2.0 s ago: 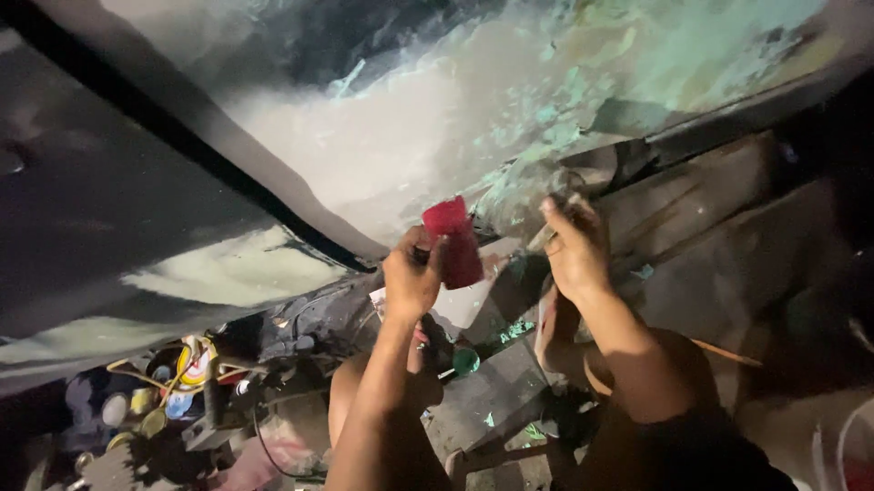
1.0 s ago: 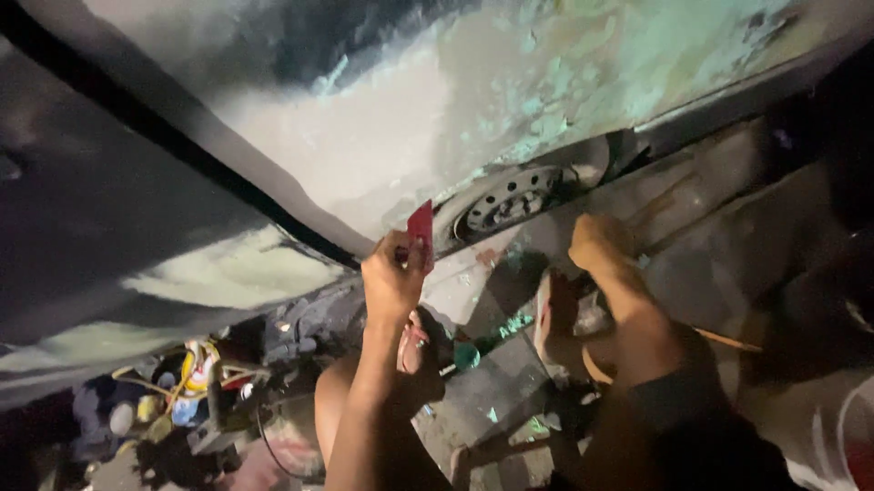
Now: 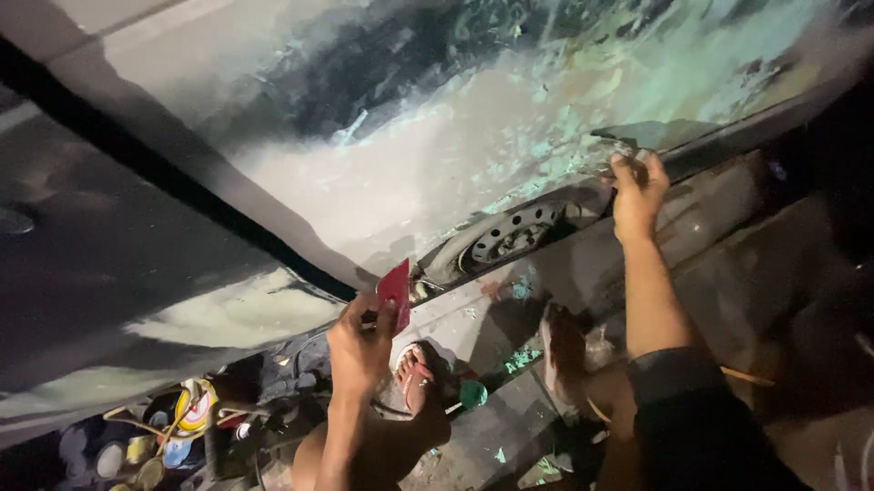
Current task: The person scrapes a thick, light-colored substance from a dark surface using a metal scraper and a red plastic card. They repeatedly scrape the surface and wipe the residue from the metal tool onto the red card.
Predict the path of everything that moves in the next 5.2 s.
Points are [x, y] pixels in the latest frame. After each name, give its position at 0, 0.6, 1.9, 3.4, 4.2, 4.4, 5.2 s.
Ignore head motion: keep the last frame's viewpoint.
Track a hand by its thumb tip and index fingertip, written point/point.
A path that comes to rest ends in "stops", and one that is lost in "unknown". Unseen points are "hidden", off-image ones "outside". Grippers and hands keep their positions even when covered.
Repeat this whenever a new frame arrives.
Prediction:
metal scraper: [615, 153] [632, 152] [607, 156] [620, 148] [613, 147] [582, 157] [604, 148]
right hand: [613, 151]/[642, 149] [617, 150]/[647, 148] [592, 155]/[606, 165] [601, 150]/[618, 155] [596, 152]/[617, 167] [563, 160]/[580, 163] [587, 154]/[605, 152]

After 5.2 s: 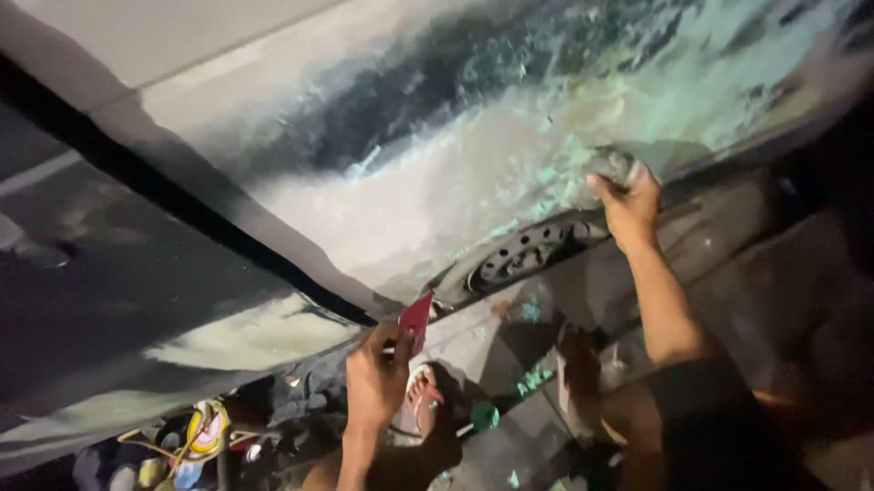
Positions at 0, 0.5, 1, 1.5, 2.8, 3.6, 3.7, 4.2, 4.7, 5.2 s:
red plastic card: [415, 322] [415, 324] [405, 328] [391, 332] [409, 324] [404, 325] [397, 327] [401, 329] [394, 331] [435, 318]
metal scraper: [609, 169] [595, 178] [589, 177] [609, 163] [612, 172] [534, 206] [582, 191] [580, 193] [581, 192] [489, 247]
left hand: [406, 335]/[404, 345] [406, 335]/[406, 346] [397, 339]/[398, 349] [381, 345]/[383, 352] [399, 339]/[402, 346] [394, 342]/[398, 343] [390, 343]/[391, 343] [392, 340]/[396, 343] [385, 346]/[388, 350] [424, 334]/[426, 336]
right hand: [593, 175]/[610, 173] [587, 177]/[607, 185] [578, 174]/[602, 190] [599, 164]/[624, 177] [605, 173]/[650, 191] [527, 212]/[556, 190] [574, 193]/[594, 196] [575, 193]/[610, 208] [573, 192]/[608, 208] [493, 248]/[492, 235]

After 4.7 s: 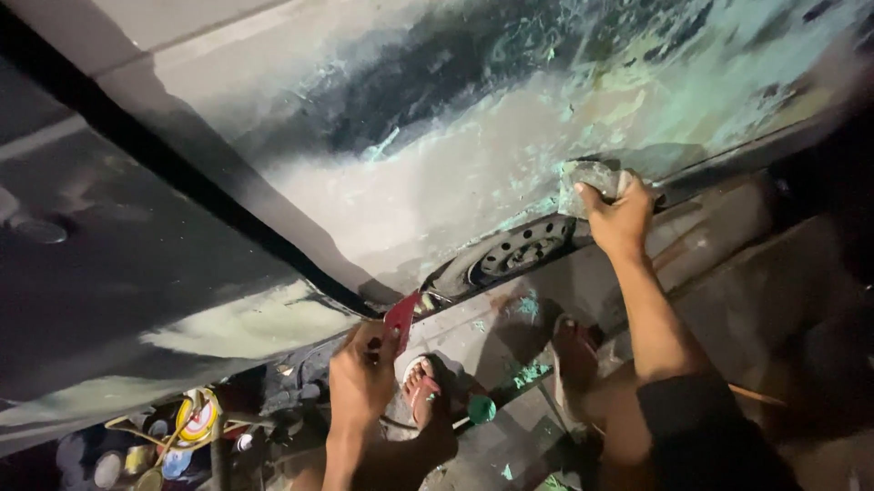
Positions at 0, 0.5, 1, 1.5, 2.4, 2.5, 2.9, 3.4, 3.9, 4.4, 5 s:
red plastic card: [400, 321] [442, 308] [420, 304] [416, 307] [397, 316] [400, 316] [402, 319] [406, 317] [423, 312] [437, 311] [445, 314]
metal scraper: [590, 185] [495, 239] [635, 161] [623, 152] [639, 137] [640, 134] [646, 130] [647, 124] [621, 126] [576, 165] [658, 144]
left hand: [390, 336]/[393, 339] [431, 324]/[433, 326] [415, 314]/[412, 326] [406, 319]/[410, 324] [386, 329]/[385, 336] [391, 328]/[389, 334] [394, 332]/[396, 334] [394, 330]/[395, 330] [415, 325]/[414, 325] [424, 324]/[427, 324] [429, 326]/[431, 334]
right hand: [581, 186]/[617, 203] [498, 240]/[498, 226] [631, 159]/[643, 162] [620, 144]/[624, 155] [626, 136]/[634, 147] [626, 133]/[635, 155] [633, 131]/[648, 143] [633, 125]/[689, 142] [608, 135]/[655, 102] [566, 176]/[595, 171] [654, 142]/[662, 147]

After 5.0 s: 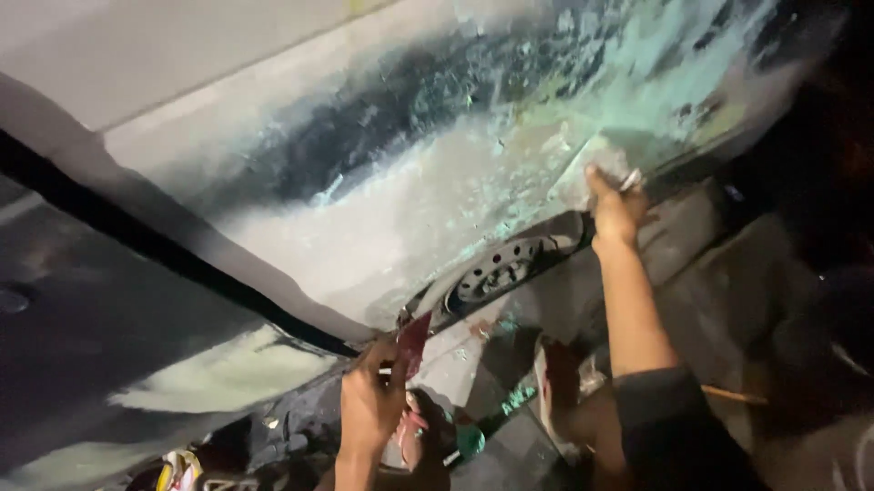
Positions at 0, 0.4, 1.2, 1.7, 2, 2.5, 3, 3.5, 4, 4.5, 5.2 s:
red plastic card: [412, 345] [393, 350] [401, 347] [408, 346] [392, 356] [420, 352] [421, 351] [398, 358] [402, 354] [409, 349] [428, 341]
metal scraper: [594, 169] [586, 164] [560, 157] [551, 140] [540, 144] [482, 225] [571, 140] [579, 134] [578, 126] [578, 120] [520, 135]
left hand: [398, 359]/[400, 366] [383, 364]/[387, 363] [390, 361]/[388, 368] [397, 361]/[397, 366] [383, 372]/[383, 371] [412, 365]/[417, 368] [407, 363]/[412, 342] [388, 375]/[388, 376] [392, 370]/[391, 372] [397, 366]/[400, 367] [415, 357]/[415, 357]
right hand: [590, 168]/[599, 171] [576, 165]/[582, 172] [548, 170]/[574, 133] [542, 144]/[569, 148] [520, 146]/[550, 147] [462, 236]/[481, 232] [572, 138]/[581, 145] [573, 130]/[596, 151] [572, 122]/[598, 126] [567, 119]/[614, 134] [514, 142]/[557, 98]

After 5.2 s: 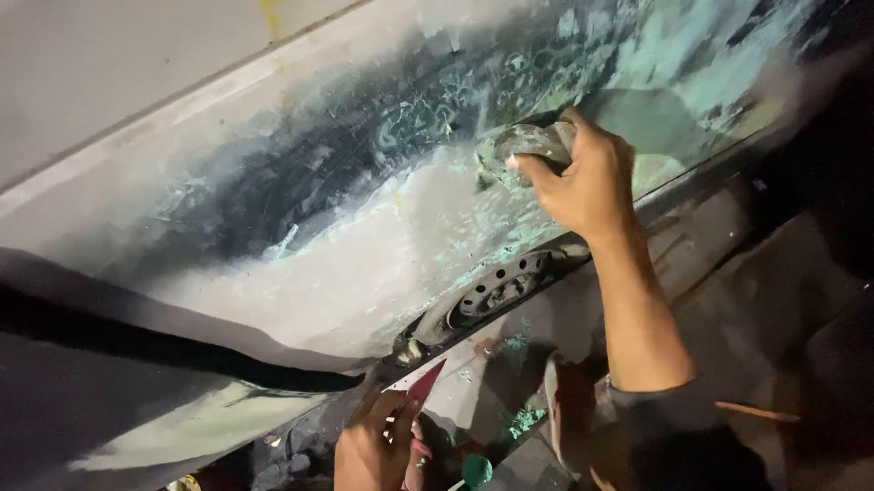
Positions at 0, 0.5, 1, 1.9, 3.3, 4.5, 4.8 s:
red plastic card: [423, 386] [397, 405] [390, 408] [383, 405] [402, 393] [351, 380] [327, 378]
metal scraper: [523, 153] [595, 153] [620, 131] [548, 143] [453, 204] [428, 415] [457, 357]
left hand: [408, 406]/[409, 405] [385, 423]/[387, 423] [379, 430]/[376, 432] [375, 427]/[370, 425] [393, 400]/[390, 404] [333, 382]/[331, 404] [318, 394]/[313, 422]
right hand: [515, 162]/[566, 109] [578, 158]/[607, 158] [603, 127]/[627, 119] [533, 142]/[579, 155] [439, 218]/[477, 201] [422, 428]/[428, 425] [463, 376]/[470, 364]

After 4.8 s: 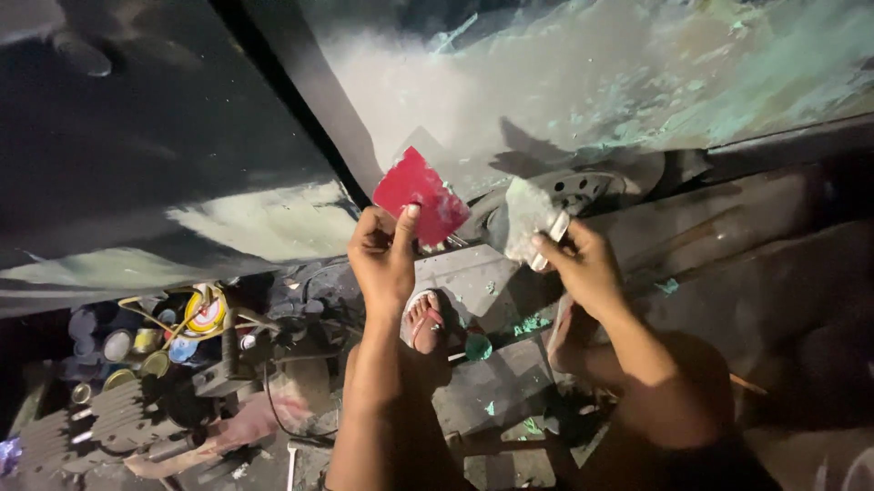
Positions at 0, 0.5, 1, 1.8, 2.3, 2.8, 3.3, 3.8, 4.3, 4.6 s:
red plastic card: [421, 198] [458, 224] [480, 223] [447, 205] [462, 215] [473, 225] [462, 232] [494, 241] [507, 240] [501, 237]
metal scraper: [533, 221] [565, 192] [534, 193] [524, 221] [503, 249] [527, 231] [541, 233] [606, 207] [560, 233] [548, 243]
left hand: [410, 209]/[399, 232] [438, 230]/[445, 234] [467, 220]/[461, 238] [438, 212]/[429, 231] [453, 221]/[444, 236] [467, 230]/[458, 242] [451, 223]/[457, 235] [475, 227]/[481, 243] stops
right hand: [535, 238]/[542, 231] [588, 208]/[584, 212] [547, 234]/[549, 234] [547, 227]/[556, 225] [521, 254]/[525, 257] [539, 226]/[554, 214] [570, 208]/[562, 213] [559, 237]/[566, 229] [541, 250]/[545, 249] [540, 253]/[542, 250]

